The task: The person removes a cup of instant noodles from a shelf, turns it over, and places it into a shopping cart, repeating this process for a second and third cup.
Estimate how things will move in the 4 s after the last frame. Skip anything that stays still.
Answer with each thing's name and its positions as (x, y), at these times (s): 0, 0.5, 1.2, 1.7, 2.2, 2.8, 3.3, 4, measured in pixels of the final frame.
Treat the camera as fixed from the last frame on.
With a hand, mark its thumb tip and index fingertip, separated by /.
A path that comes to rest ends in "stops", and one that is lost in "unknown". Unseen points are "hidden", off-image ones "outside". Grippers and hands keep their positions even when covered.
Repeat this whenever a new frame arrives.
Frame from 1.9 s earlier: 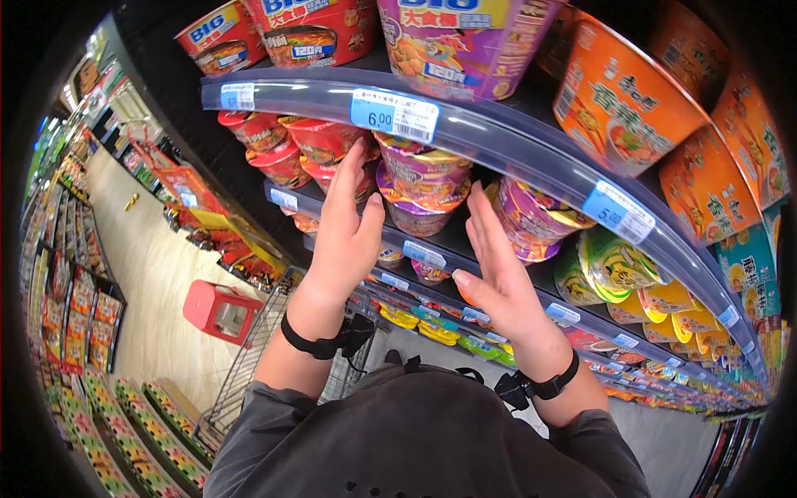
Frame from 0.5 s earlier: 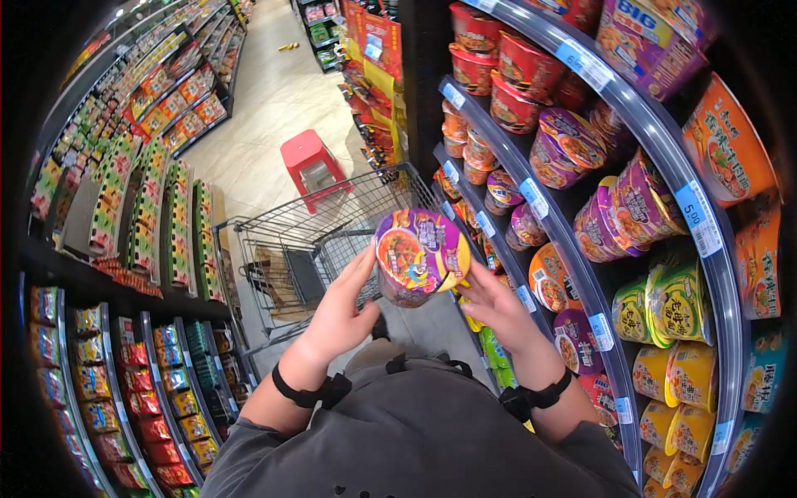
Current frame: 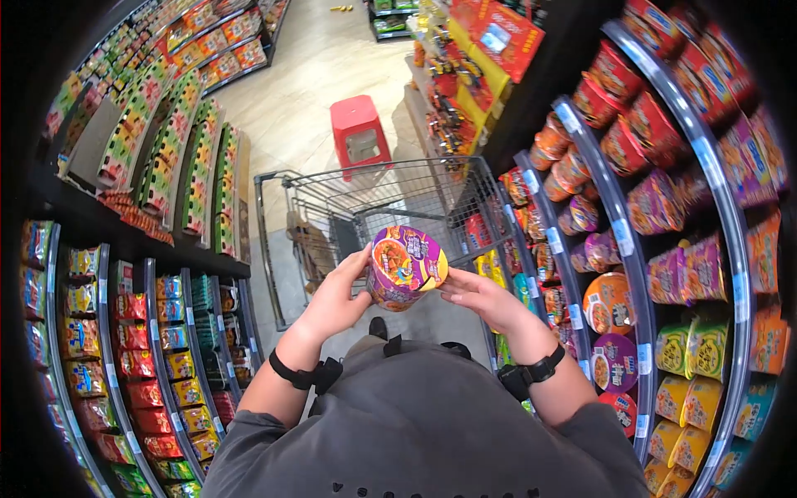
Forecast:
purple instant noodle cup: (406, 265) (349, 251) (384, 267) stops
left hand: (365, 291)/(371, 242) (320, 277)/(325, 246) (373, 272)/(371, 275) (380, 287)/(380, 290) (364, 253)/(366, 251) (335, 254)/(344, 243) (422, 251)/(437, 241) (563, 317)/(580, 303)
right hand: (451, 298)/(435, 268) (375, 263)/(374, 248) (391, 260)/(393, 260) (392, 267)/(392, 264) (404, 246)/(404, 246) (482, 306)/(478, 301) (548, 367)/(546, 354) (614, 431)/(632, 406)

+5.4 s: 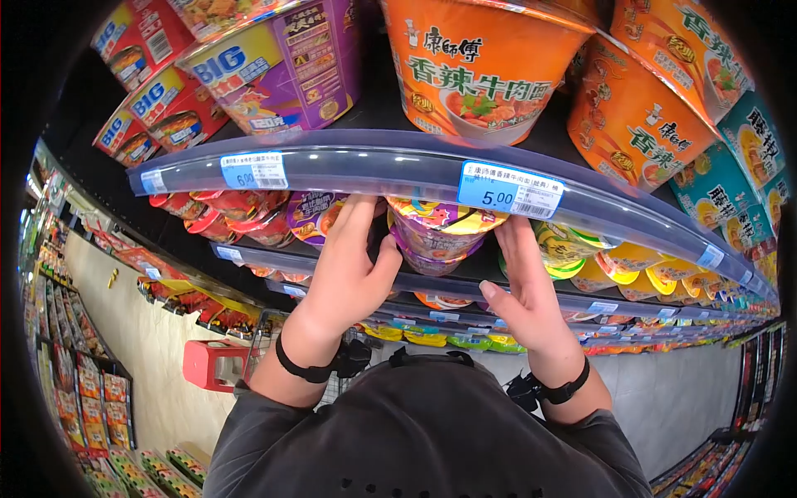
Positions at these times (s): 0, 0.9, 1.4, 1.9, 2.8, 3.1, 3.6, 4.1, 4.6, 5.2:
purple instant noodle cup: (442, 222) (413, 413) (342, 482) outside (322, 447) (331, 441) stops
left hand: (389, 243)/(387, 182) (403, 473)/(369, 450) outside outside (318, 459)/(320, 459) (327, 452)/(331, 456) (321, 453)/(323, 454) outside/(285, 489) outside/(297, 491) (348, 459)/(347, 443)
right hand: (482, 290)/(509, 205) (480, 441)/(452, 398) (389, 495)/(351, 473) outside (312, 443)/(310, 437) (323, 437)/(325, 432) (324, 432)/(326, 427) (319, 427)/(317, 422) (408, 437)/(399, 429) (513, 428)/(504, 419)

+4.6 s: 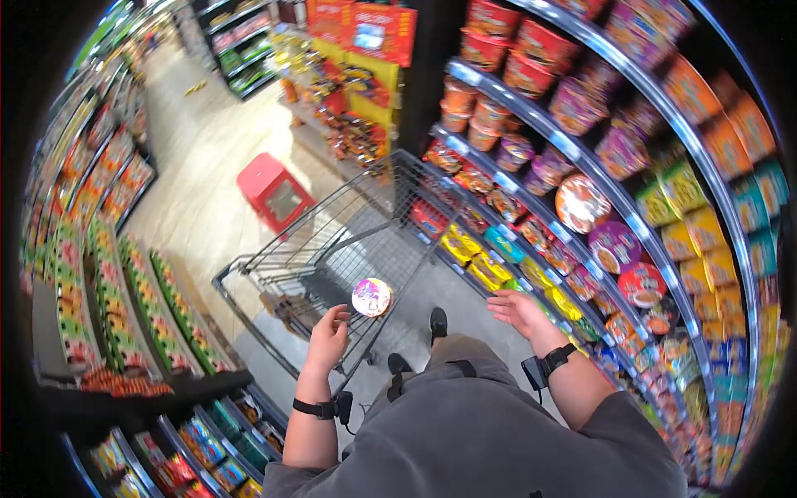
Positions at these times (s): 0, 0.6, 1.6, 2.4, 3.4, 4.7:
green and yellow instant noodle cup: (682, 189) (682, 189) (682, 189) (679, 195) (617, 282) (358, 337)
left hand: (345, 323)/(346, 307) (461, 280)/(470, 263) (651, 223)/(663, 202) (668, 179)/(676, 161) (601, 307)/(612, 263) (338, 362)/(334, 343)
right hand: (505, 299)/(494, 293) (591, 333)/(583, 324) (682, 282)/(695, 247) (683, 224)/(700, 204) (628, 323)/(632, 280) (389, 334)/(376, 319)

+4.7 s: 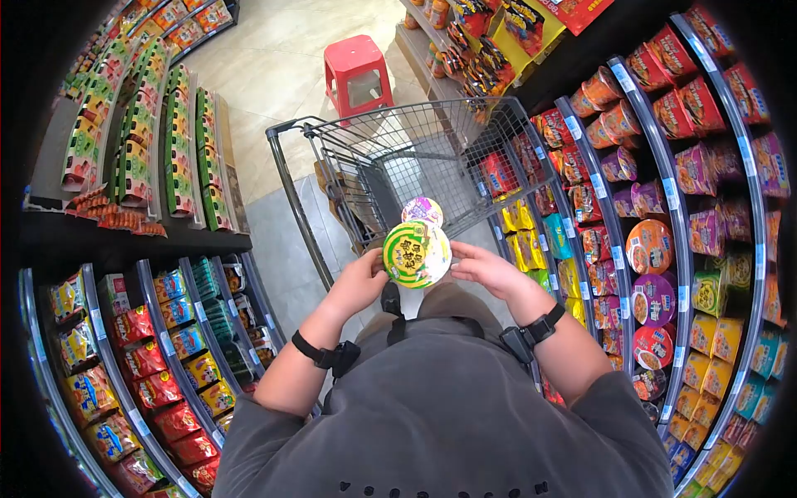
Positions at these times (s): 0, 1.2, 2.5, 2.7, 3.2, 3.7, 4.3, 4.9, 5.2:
green and yellow instant noodle cup: (416, 254) (423, 213) stops
green and yellow instant noodle cup: (709, 293) (709, 293) (709, 293) (709, 293) (709, 293) (709, 293) (711, 294) (707, 315) (674, 311)
left hand: (384, 271)/(385, 249) (406, 225)/(401, 228) (447, 236)/(456, 223) (494, 238)/(503, 228) (629, 282)/(640, 271) (698, 294)/(712, 278) (701, 286)/(716, 267) (692, 315)/(714, 293) (661, 326)/(680, 295)
right hand: (454, 267)/(440, 245) (443, 205)/(431, 203) (572, 315)/(565, 303) (594, 335)/(590, 321) (658, 368)/(664, 351) (689, 338)/(710, 324) (696, 321)/(715, 314) (686, 347)/(709, 331) (655, 349)/(676, 319)

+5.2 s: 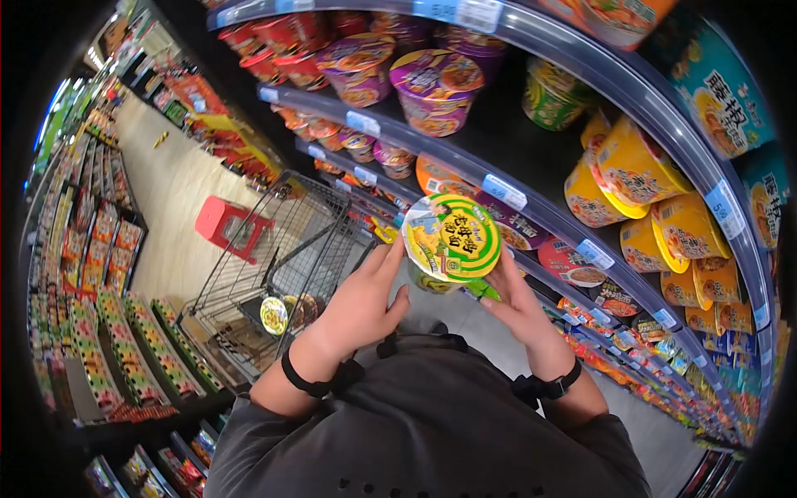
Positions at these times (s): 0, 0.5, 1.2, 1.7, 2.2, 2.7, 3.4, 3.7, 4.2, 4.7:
green and yellow instant noodle cup: (451, 242) (315, 297) (218, 327) (237, 273) (279, 287) stops
left hand: (405, 293)/(401, 233) (281, 336)/(267, 290) (209, 359)/(202, 338) (230, 291)/(226, 279) (270, 295)/(270, 297) (271, 296)/(274, 296) (213, 335)/(213, 324) (222, 340)/(222, 329) (247, 283)/(250, 269) (342, 216)/(350, 188)
right hand: (483, 302)/(496, 235) (354, 320)/(346, 273) (239, 335)/(231, 311) (243, 269)/(245, 260) (276, 277)/(283, 277) (282, 277)/(290, 276) (284, 271)/(285, 269) (320, 297)/(318, 288) (399, 297)/(393, 280) (496, 266)/(491, 234)

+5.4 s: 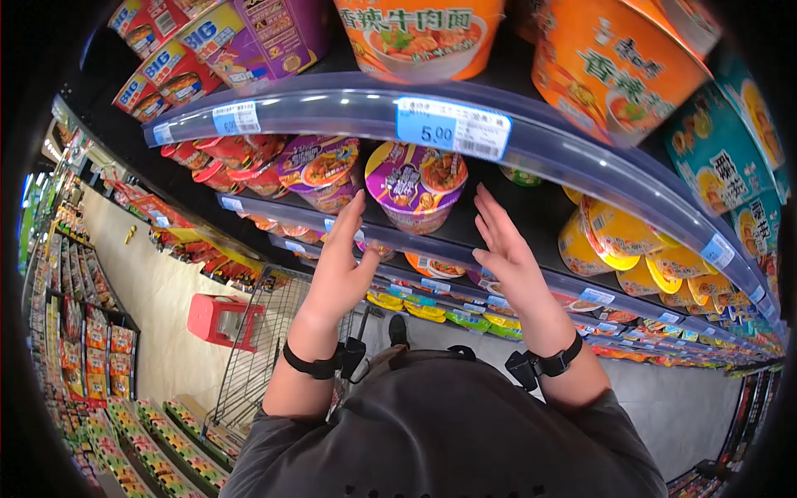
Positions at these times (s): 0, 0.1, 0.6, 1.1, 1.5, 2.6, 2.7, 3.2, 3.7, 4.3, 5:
purple instant noodle cup: (416, 184) (417, 187) (416, 192) (410, 273) (342, 357) (235, 438) (231, 425) (263, 385) (282, 384) stops
left hand: (370, 243)/(361, 193) (372, 227)/(365, 179) (376, 223)/(371, 165) (369, 334)/(356, 279) (321, 406)/(297, 366) (240, 462)/(224, 446) (237, 450)/(221, 434) (261, 395)/(264, 394) (282, 395)/(285, 396) (270, 403)/(270, 401) (252, 443)/(248, 432)
right hand: (477, 259)/(482, 190) (467, 242)/(475, 178) (455, 244)/(465, 179) (467, 318)/(459, 258) (405, 376)/(376, 331) (249, 442)/(242, 426) (241, 428)/(235, 412) (260, 378)/(263, 373) (278, 377)/(283, 372) (274, 376)/(279, 368) (323, 390)/(317, 380)

